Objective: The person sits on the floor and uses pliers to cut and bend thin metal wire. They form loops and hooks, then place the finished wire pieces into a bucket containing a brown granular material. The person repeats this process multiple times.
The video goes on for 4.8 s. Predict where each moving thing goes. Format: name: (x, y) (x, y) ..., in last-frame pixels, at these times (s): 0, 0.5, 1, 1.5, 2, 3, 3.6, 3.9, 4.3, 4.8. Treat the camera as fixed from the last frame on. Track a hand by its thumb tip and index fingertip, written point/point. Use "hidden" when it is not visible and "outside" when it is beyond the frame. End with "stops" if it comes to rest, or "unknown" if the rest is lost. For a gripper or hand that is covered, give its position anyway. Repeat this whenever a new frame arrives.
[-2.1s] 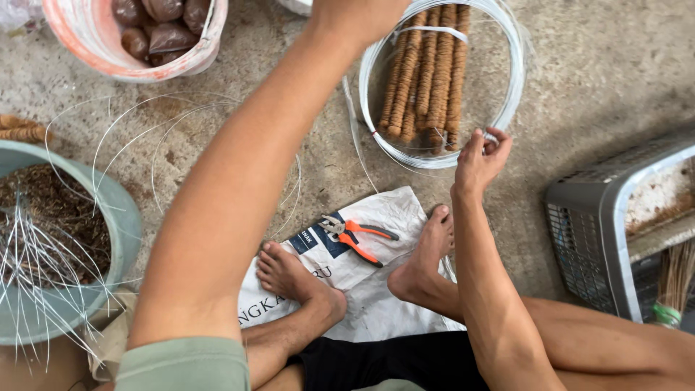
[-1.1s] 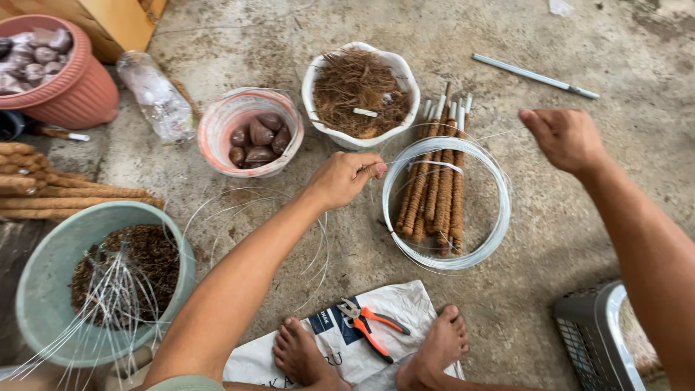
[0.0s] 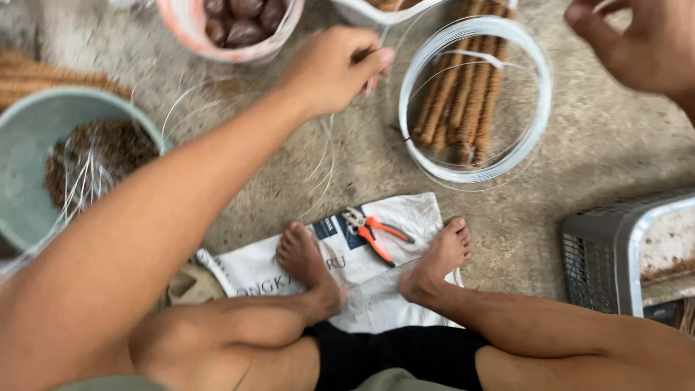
thin silver wire strands: (418, 27) (377, 139) (390, 102) (379, 129) (365, 109) (63, 10) (314, 131) (388, 13) outside outside
left hand: (390, 56)/(377, 75) (383, 179)/(375, 184) (298, 110)/(288, 134) (316, 126)/(314, 138) (249, 144)/(246, 149) unknown
right hand: (571, 16)/(572, 9) (380, 153)/(373, 162) (406, 147)/(405, 153) (411, 142)/(408, 149) (417, 125)/(420, 132) (357, 89)/(359, 3) (339, 129)/(306, 126) (413, 26)/(405, 69) outside/(532, 23) outside/(574, 14)

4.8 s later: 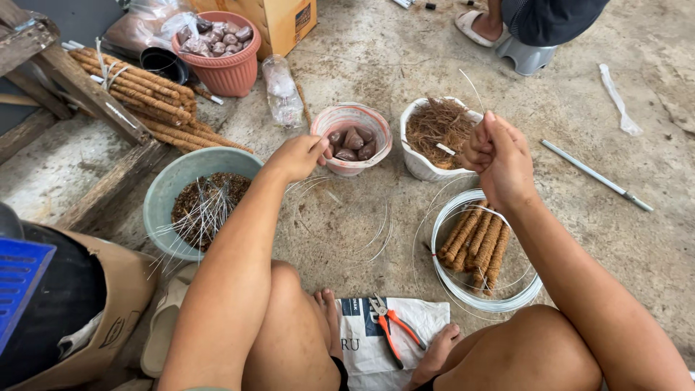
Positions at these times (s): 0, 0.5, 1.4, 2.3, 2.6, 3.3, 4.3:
thin silver wire strands: (478, 103) (412, 130) (425, 123) (539, 107) (517, 116) (499, 156) (445, 166)
left hand: (327, 141)/(326, 155) (379, 124)/(380, 128) (382, 158)/(385, 147) (342, 228)/(339, 212) (348, 198)/(346, 182) (396, 243)/(397, 239) (436, 259)/(447, 232)
right hand: (493, 115)/(489, 143) (440, 147)/(426, 155) (436, 133)/(434, 151) (546, 114)/(539, 149) (522, 122)/(523, 155) (524, 149)/(521, 168) (444, 161)/(453, 182)

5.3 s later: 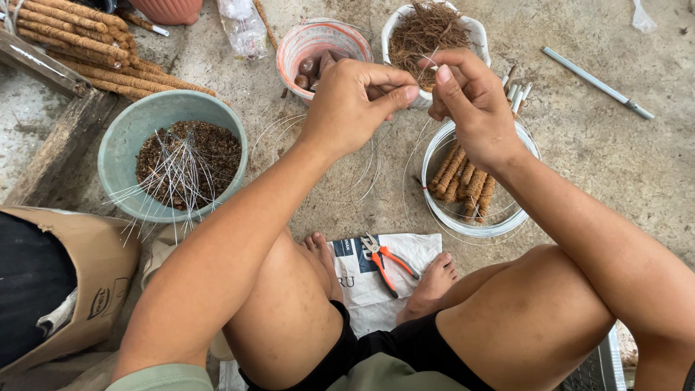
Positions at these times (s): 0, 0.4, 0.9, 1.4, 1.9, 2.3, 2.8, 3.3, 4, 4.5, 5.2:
thin silver wire strands: (426, 76) (424, 86) (421, 118) (424, 120) (422, 105) (433, 125) (458, 155) (467, 156) (464, 122) (461, 116) (485, 141)
left hand: (417, 95)/(415, 89) (425, 100)/(421, 88) (416, 114)/(428, 79) (420, 105)/(425, 96) (408, 72)/(406, 66) (417, 80)/(413, 70) (422, 79)/(419, 72) (422, 77)/(416, 71) (431, 81)/(432, 50) (433, 89)/(438, 52) (429, 151)/(407, 173)
right hand: (442, 73)/(425, 68) (435, 76)/(421, 86) (430, 101)/(416, 117) (433, 103)/(424, 125) (425, 89)/(407, 108) (430, 82)/(413, 114) (439, 77)/(423, 104) (435, 77)/(429, 95) (444, 74)/(434, 90) (446, 73)/(438, 88) (576, 7)/(575, 28)

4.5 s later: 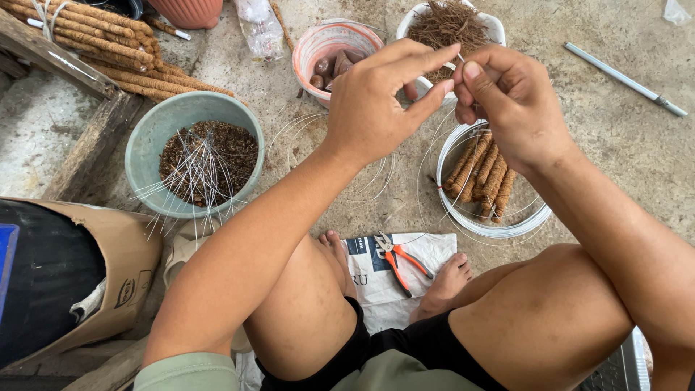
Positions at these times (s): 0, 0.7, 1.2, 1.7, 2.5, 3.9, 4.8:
thin silver wire strands: (480, 114) (505, 140) (507, 66) (480, 68) (451, 70) (500, 79) (466, 87)
left hand: (451, 87)/(457, 49) (446, 150)/(423, 172) (383, 74)/(378, 116) (375, 62)/(360, 102) (342, 40)/(330, 71) (459, 75)/(475, 32) (461, 76)/(452, 73)
right hand: (465, 70)/(457, 85) outside/(606, 20) unknown

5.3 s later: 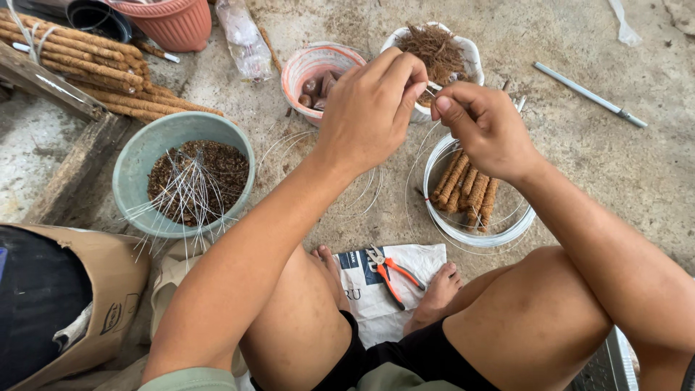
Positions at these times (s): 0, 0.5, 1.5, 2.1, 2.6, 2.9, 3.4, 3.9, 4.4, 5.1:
thin silver wire strands: (431, 93) (423, 107) (419, 108) (407, 94) (416, 75) (409, 78) (390, 80) (378, 91) (405, 86) (374, 117)
left hand: (423, 91)/(416, 82) (406, 119)/(407, 121) (404, 108)/(397, 102) (374, 74)/(370, 76) (422, 87)/(423, 78) (405, 60)/(402, 57) (375, 43)/(379, 40) (320, 17)/(328, 16) (257, 18)/(258, 11) (344, 34)/(367, 65)
right hand: (436, 104)/(438, 122) (427, 124)/(427, 126) (432, 120)/(429, 126) (435, 119)/(432, 128) (426, 97)/(418, 118) (416, 103)/(413, 122) (407, 114)/(393, 129) (412, 127)/(408, 141) (454, 93)/(455, 92) (386, 140)/(386, 141)

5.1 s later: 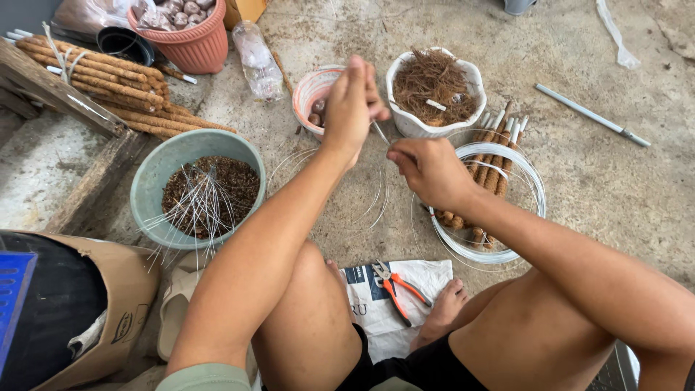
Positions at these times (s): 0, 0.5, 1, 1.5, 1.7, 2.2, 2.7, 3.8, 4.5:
thin silver wire strands: (380, 133) (356, 131) (351, 147) (340, 150) (363, 167) (436, 108) (401, 111) (384, 89) (387, 88)
left hand: (353, 58)/(374, 85) (287, 36)/(315, 65) (229, 28)/(271, 49) (150, 18)/(206, 44) (126, 33)/(178, 44) (324, 89)/(336, 90) (406, 87)/(412, 86) (367, 57)/(374, 56) (378, 62)/(384, 64)
right hand: (392, 154)/(391, 155) (386, 165)/(385, 166) (379, 179)/(380, 184) (384, 194)/(386, 204) (402, 195)/(400, 202) (441, 131)/(433, 138) (398, 136)/(391, 149) (415, 145)/(423, 166) (423, 156)/(400, 148)

